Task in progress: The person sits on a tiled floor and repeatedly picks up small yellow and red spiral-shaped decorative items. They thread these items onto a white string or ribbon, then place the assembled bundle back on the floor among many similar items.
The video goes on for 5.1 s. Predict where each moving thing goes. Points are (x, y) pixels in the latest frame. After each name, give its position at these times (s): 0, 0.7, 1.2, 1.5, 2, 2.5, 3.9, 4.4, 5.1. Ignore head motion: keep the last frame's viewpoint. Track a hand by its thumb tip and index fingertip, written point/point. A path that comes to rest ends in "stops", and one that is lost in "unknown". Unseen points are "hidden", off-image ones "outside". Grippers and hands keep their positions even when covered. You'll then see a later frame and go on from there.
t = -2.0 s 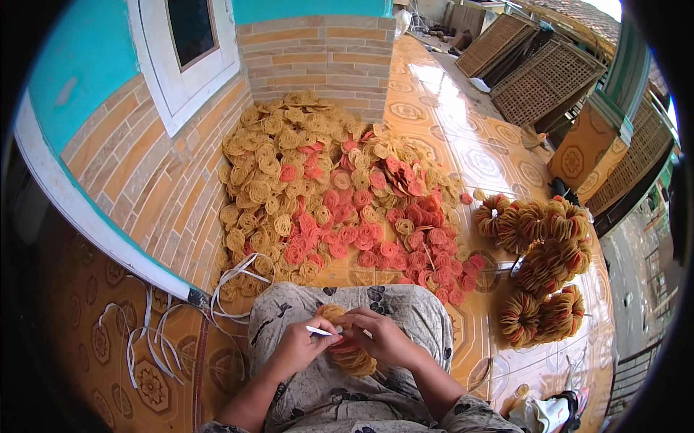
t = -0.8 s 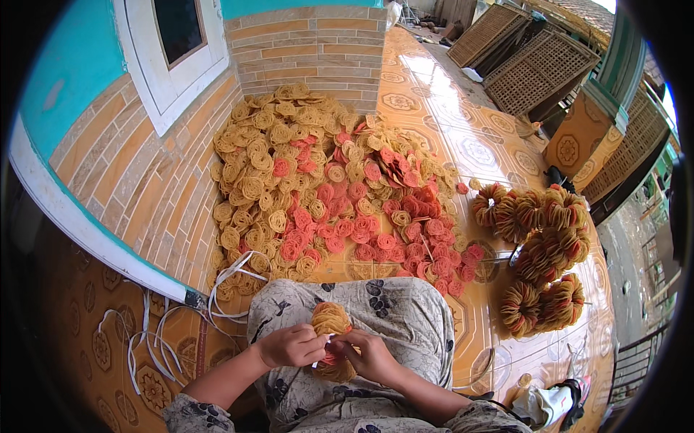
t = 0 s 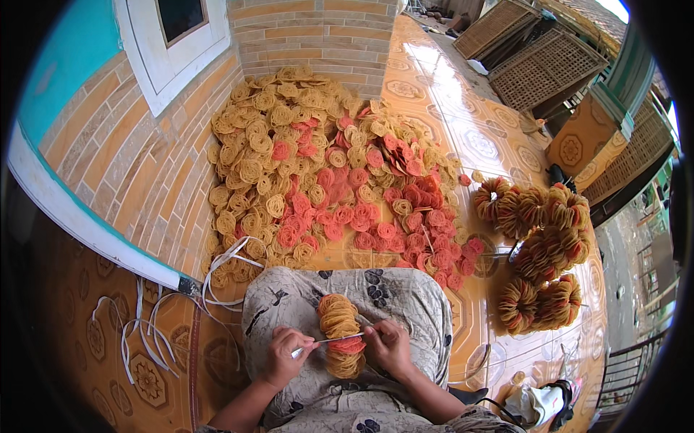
ring bundle of yellow and red spirals: (342, 337) (355, 313) (528, 293) (525, 304) stops
white ribbon: (221, 266) (221, 266) (221, 266) (221, 266) (221, 266) (219, 264) (334, 245) (341, 249) (341, 250)
thin bamboo threading stick: (427, 240) (427, 240) (427, 240) (427, 240) (427, 240) (424, 211) (347, 198) hidden hidden
left hand: (316, 347)/(307, 347) (303, 284)/(343, 293) (339, 284)/(354, 283) (408, 359)/(473, 374) outside (265, 252)/(260, 253) (332, 199)/(333, 199) (341, 209)/(341, 210) (340, 206)/(339, 206)
right hand: (369, 328)/(373, 334) (417, 293)/(377, 300) (525, 286)/(542, 281) (420, 269)/(427, 257) (395, 230)/(399, 226) (422, 213)/(424, 212) (345, 204)/(346, 206) stops

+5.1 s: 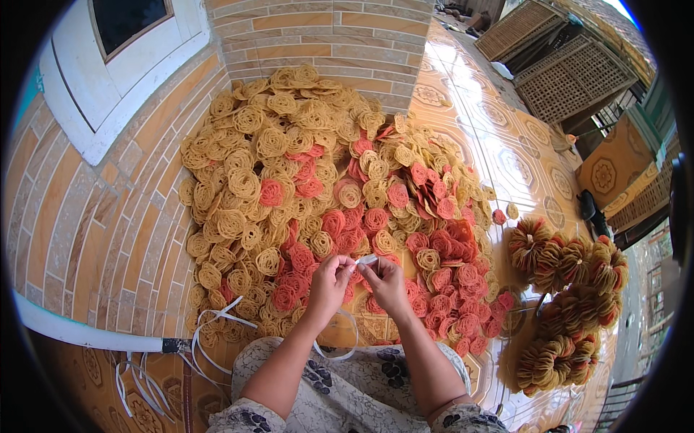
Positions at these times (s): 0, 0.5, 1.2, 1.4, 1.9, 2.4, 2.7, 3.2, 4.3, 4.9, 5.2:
white ribbon: (350, 319) (352, 320) (350, 313) (350, 313) (353, 310) (343, 259) (340, 311) (471, 306) outside (264, 331) (262, 328)
split strip of white ribbon: hidden hidden hidden hidden hidden (305, 256) (194, 332) (171, 390) stops
thin bamboo threading stick: hidden hidden hidden hidden hidden hidden hidden hidden (406, 356) (351, 257) (342, 258)
left hand: (352, 266)/(350, 264) (351, 269)/(348, 266) (354, 266)/(351, 265) (356, 268)/(354, 264) (353, 262)/(353, 264) (283, 234)/(289, 235) (136, 308)/(140, 309) (158, 381)/(150, 371) (79, 359)/(83, 349) (332, 261)/(337, 258) (330, 265)/(334, 263)
right hand: (360, 264)/(361, 270) (368, 260)/(367, 263) (361, 265)/(363, 271) (362, 268)/(363, 272) (366, 263)/(362, 265) (407, 241)/(406, 250) (497, 246)/(496, 251) (579, 244)/(575, 246) (450, 290)/(419, 292) (382, 248)/(371, 246) (372, 249)/(361, 249)

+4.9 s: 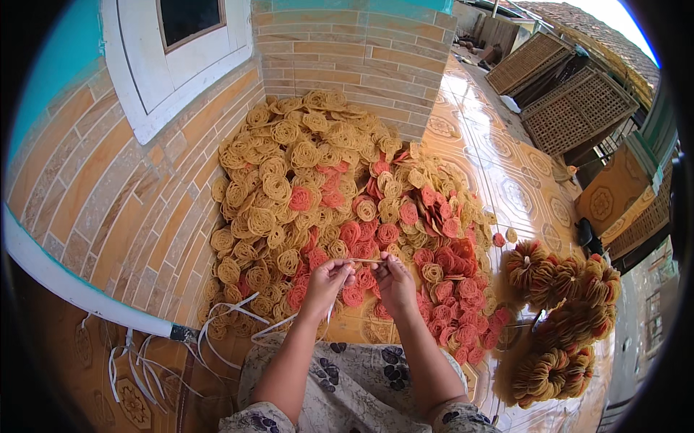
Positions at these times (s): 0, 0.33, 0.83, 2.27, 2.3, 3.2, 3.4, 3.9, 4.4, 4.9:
white ribbon: (280, 324) (276, 324) (279, 323) (291, 322) (291, 322) (302, 321) (345, 333) (349, 333) stops
thin bamboo threading stick: (367, 261) (358, 264) (358, 265) (375, 271) (376, 271) (378, 266) (382, 269) (377, 272) (390, 281) (389, 281)
small stack of yellow and red spirals: hidden hidden hidden hidden hidden hidden hidden (385, 251) (376, 292) (378, 289)
left hand: (348, 265)/(353, 264) (345, 270)/(348, 269) (345, 270)/(348, 270) (362, 287)/(362, 284) (363, 287)/(363, 285) (365, 279)/(368, 287) (368, 286)/(374, 288) (365, 287)/(370, 288) (376, 298)/(377, 293) (373, 299)/(374, 296)
right hand: (393, 257)/(384, 255) (384, 257)/(375, 257) (384, 257)/(375, 258) (396, 251)/(391, 255) (400, 247)/(397, 250) (395, 253)/(397, 250) (393, 261)/(398, 253) (398, 250)/(395, 252) (417, 270)/(423, 264) (414, 289)/(417, 280)

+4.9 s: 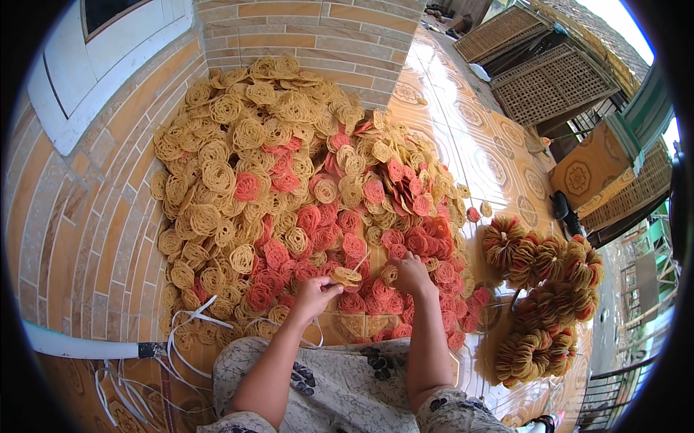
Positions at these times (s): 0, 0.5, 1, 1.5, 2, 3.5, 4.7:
thin bamboo threading stick: (357, 267) (357, 272) (363, 274) (369, 271) (371, 271) (333, 241) (346, 254)
small stack of yellow and red spirals: (346, 277) (347, 281) (353, 283) (357, 281) (358, 284) (327, 251) (341, 260)
left hand: (341, 289)/(342, 284) (344, 290)/(344, 287) (350, 291)/(347, 290) (350, 294)/(348, 291) (350, 294)/(348, 292) (321, 265)/(322, 262) (329, 268)/(330, 266)
right hand: (385, 274)/(387, 263) (379, 256)/(380, 259) (401, 259)/(405, 259) (416, 254)/(423, 253) (412, 265)/(422, 255) (425, 319)/(427, 294) (454, 349)/(460, 342)

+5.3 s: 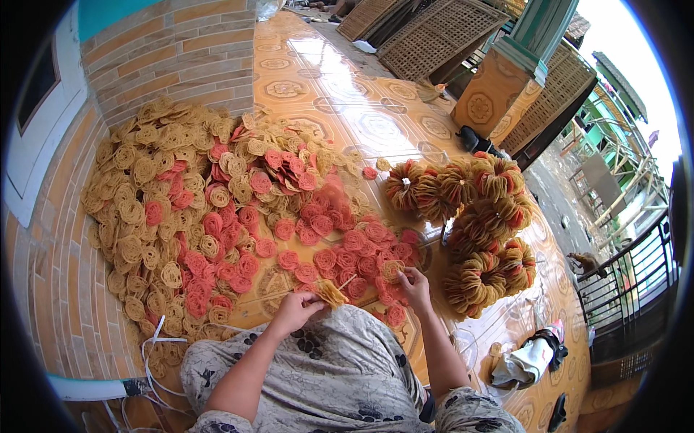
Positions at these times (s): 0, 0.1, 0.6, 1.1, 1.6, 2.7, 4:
thin bamboo threading stick: (344, 285) (345, 284) (325, 274) (262, 248) (275, 253) (321, 284) (320, 277)
small stack of yellow and red spirals: (331, 293) (332, 294) (319, 280) (260, 252) (273, 258) (316, 287) (314, 282)
left hand: (322, 305)/(321, 303) (324, 305)/(322, 303) (311, 290)/(311, 288) (256, 268)/(257, 267) (270, 270)/(270, 270) (310, 296)/(307, 295) (306, 294)/(304, 292)
right hand: (399, 273)/(399, 274) (387, 271)/(386, 274) (357, 285)/(361, 277) (318, 299)/(305, 281) (371, 259)/(373, 239) (348, 256)/(349, 257) (387, 262)/(387, 254)

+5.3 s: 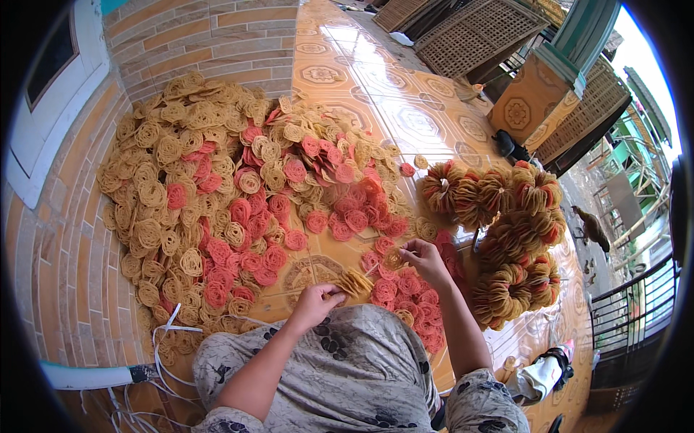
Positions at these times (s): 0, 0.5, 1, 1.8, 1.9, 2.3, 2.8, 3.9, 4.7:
white ribbon: (252, 319) (251, 319) (250, 319) (249, 319) (250, 321) (250, 321) (251, 320) (234, 319) (231, 319)
thin bamboo threading stick: (368, 273) (364, 276) (355, 263) (354, 266) (357, 266) (346, 265) (351, 265) (334, 258) (305, 282)
small stack of yellow and red spirals: (354, 284) (354, 283) (344, 275) (346, 272) (344, 272) (338, 270) (344, 271) (313, 302) (306, 297)
left hand: (344, 296)/(341, 296) (342, 295)/(341, 295) (333, 288)/(330, 287) (332, 287)/(328, 284) (330, 285)/(326, 282) (324, 284)/(320, 281) (329, 286)/(325, 283) (324, 275)/(326, 271) (311, 277)/(313, 278)
right hand: (400, 249)/(402, 252) (380, 266)/(381, 266) (380, 249)/(388, 245) (370, 265)/(369, 257) (378, 264)/(374, 256) (363, 280)/(363, 268) (365, 254)/(369, 249) (345, 235)/(347, 236) (404, 312)/(403, 294)

